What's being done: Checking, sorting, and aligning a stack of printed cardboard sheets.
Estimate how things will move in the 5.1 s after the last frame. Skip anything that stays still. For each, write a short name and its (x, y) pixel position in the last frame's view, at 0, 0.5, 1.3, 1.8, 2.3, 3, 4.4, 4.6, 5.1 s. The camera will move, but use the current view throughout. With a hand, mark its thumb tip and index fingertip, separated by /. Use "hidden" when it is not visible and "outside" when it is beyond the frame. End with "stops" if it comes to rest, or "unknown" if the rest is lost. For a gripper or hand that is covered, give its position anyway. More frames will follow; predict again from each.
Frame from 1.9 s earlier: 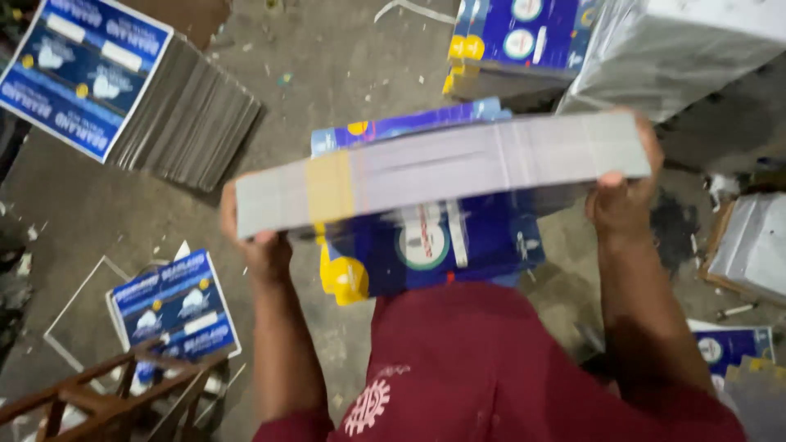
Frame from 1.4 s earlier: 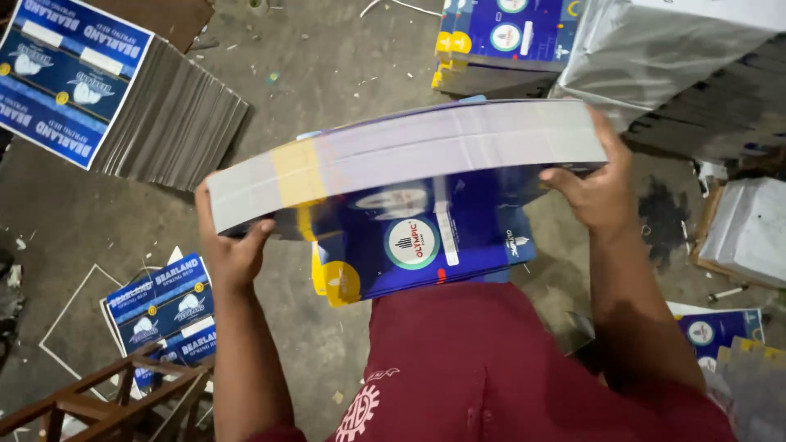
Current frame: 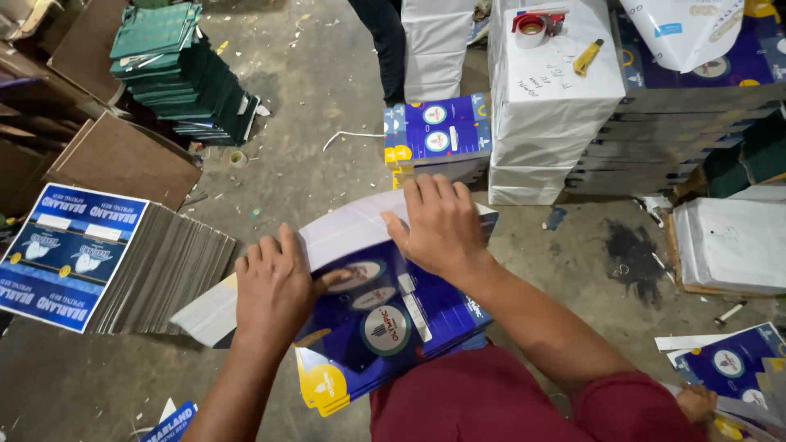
thick stack of blue Olympic printed cardboard sheets: (344, 255) (342, 259) (338, 248) (369, 274) (338, 247) (349, 251) (367, 243) stops
left hand: (346, 275)/(283, 235) (360, 278)/(306, 249) (411, 249)/(373, 186) (434, 272)/(394, 218) (394, 234)/(355, 187) (391, 256)/(357, 202) (395, 256)/(369, 200) stops
right hand: (386, 220)/(411, 190) (403, 215)/(403, 186) (394, 203)/(395, 171) (480, 169)/(433, 190) (514, 239)/(498, 199) (489, 256)/(466, 212) (493, 278)/(505, 216) (496, 265)/(505, 212) (486, 274)/(497, 212)

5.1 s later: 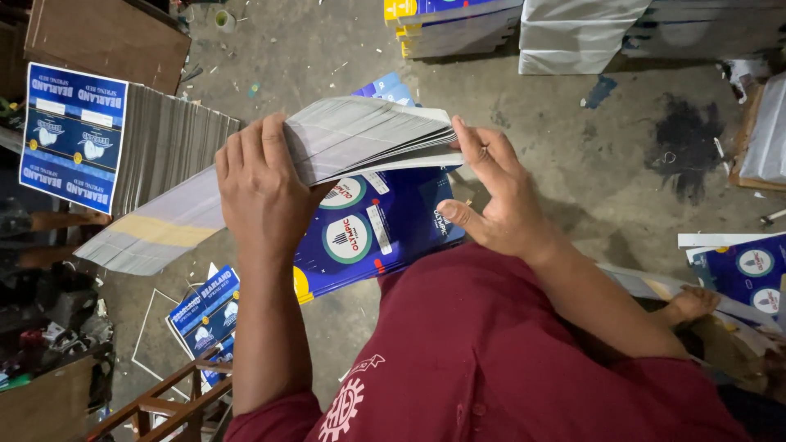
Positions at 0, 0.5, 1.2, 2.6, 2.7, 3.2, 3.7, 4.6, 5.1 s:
left hand: (331, 180)/(279, 114) (338, 178)/(279, 118) (333, 177)/(278, 121) (334, 177)/(282, 123) (334, 175)/(281, 121) (334, 182)/(281, 122) (339, 173)/(283, 118) (342, 165)/(282, 116) (336, 177)/(284, 120)
right hand: (435, 210)/(456, 120) (435, 197)/(456, 115) (436, 209)/(451, 135) (424, 228)/(443, 124) (423, 230)/(443, 128) (423, 216)/(442, 118) (422, 231)/(440, 129) (420, 235)/(435, 131) (418, 226)/(433, 117)

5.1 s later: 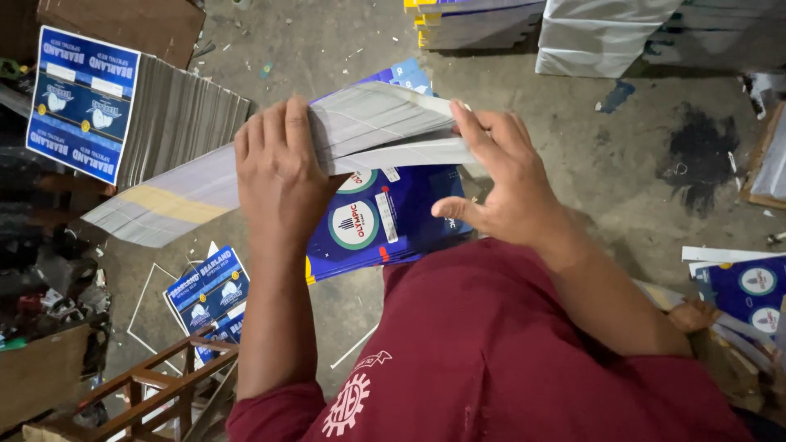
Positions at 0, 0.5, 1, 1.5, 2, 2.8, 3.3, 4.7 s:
right hand: (431, 218)/(456, 105) (432, 226)/(452, 126) (428, 228)/(450, 111) (433, 227)/(449, 130) (425, 231)/(447, 113) (432, 224)/(448, 127) (422, 238)/(442, 119) (432, 231)/(442, 124)

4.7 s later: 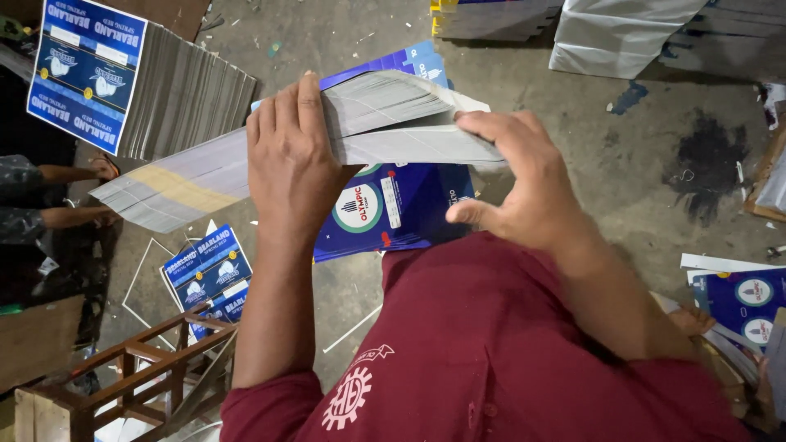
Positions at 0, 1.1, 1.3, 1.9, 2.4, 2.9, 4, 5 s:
left hand: (371, 142)/(307, 71) (361, 141)/(306, 78) (351, 134)/(305, 78) (349, 133)/(304, 77) (352, 138)/(306, 80) (350, 139)/(305, 77) (347, 138)/(308, 81) (337, 150)/(308, 80)
right hand: (443, 224)/(462, 116) (435, 230)/(458, 93) (426, 238)/(456, 102) (429, 240)/(450, 111) (421, 244)/(450, 104) (429, 244)/(450, 124) (422, 260)/(451, 117) (421, 263)/(449, 114)

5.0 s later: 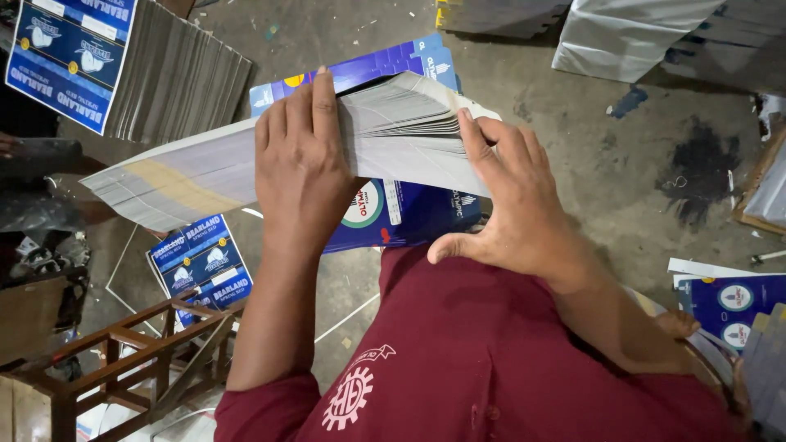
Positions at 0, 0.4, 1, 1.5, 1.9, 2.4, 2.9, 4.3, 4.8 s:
left hand: (344, 144)/(319, 70) (348, 140)/(318, 70) (349, 140)/(317, 68) (339, 144)/(314, 68) (354, 161)/(317, 77) (355, 154)/(316, 74) (342, 153)/(316, 75) (358, 164)/(323, 79) (358, 161)/(326, 70)
right hand: (425, 264)/(463, 115) (437, 257)/(462, 124) (430, 267)/(462, 111) (426, 269)/(460, 121) (438, 267)/(460, 104) (424, 274)/(458, 121) (426, 278)/(461, 128) (435, 284)/(463, 125) (463, 270)/(464, 136)

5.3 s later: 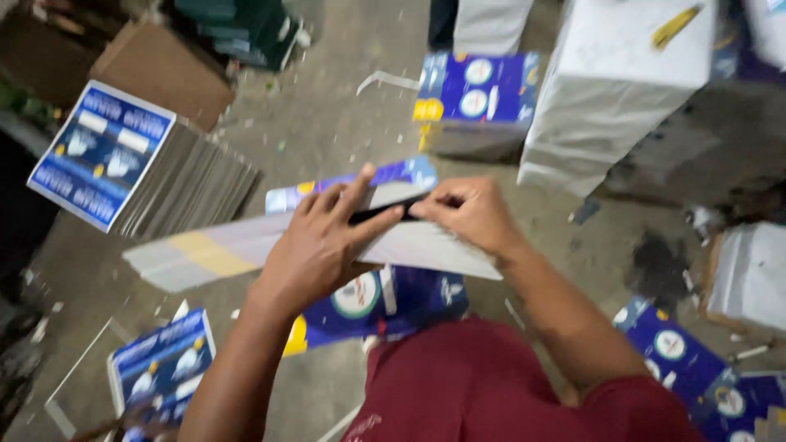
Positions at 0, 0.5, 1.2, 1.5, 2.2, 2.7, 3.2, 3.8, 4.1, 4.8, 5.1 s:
thick stack of blue Olympic printed cardboard sheets: (319, 243) (309, 258) (308, 280) (209, 311) (296, 280) (314, 273) (343, 262) (357, 268) (317, 284) (329, 240) (317, 236)
thin bundle of blue Olympic printed cardboard sheets: hidden (278, 209) (295, 211) (380, 201) (336, 229) stops
left hand: (378, 268)/(399, 207) (376, 257)/(376, 210) (373, 311)/(331, 264) (219, 327)/(150, 267) (347, 276)/(329, 258) (341, 295)/(346, 244) (221, 300)/(205, 221) (240, 284)/(228, 243) (189, 300)/(193, 255) (220, 273)/(238, 242) (216, 269)/(235, 233)
right hand: (421, 210)/(425, 204) (401, 176)/(398, 168) (421, 205)/(429, 197) (496, 176)/(498, 174) (497, 229)/(494, 187) (466, 271)/(453, 248) (458, 301)/(471, 220) (460, 280)/(478, 231) (448, 271)/(456, 235) (448, 265)/(453, 251) (443, 259)/(447, 250)

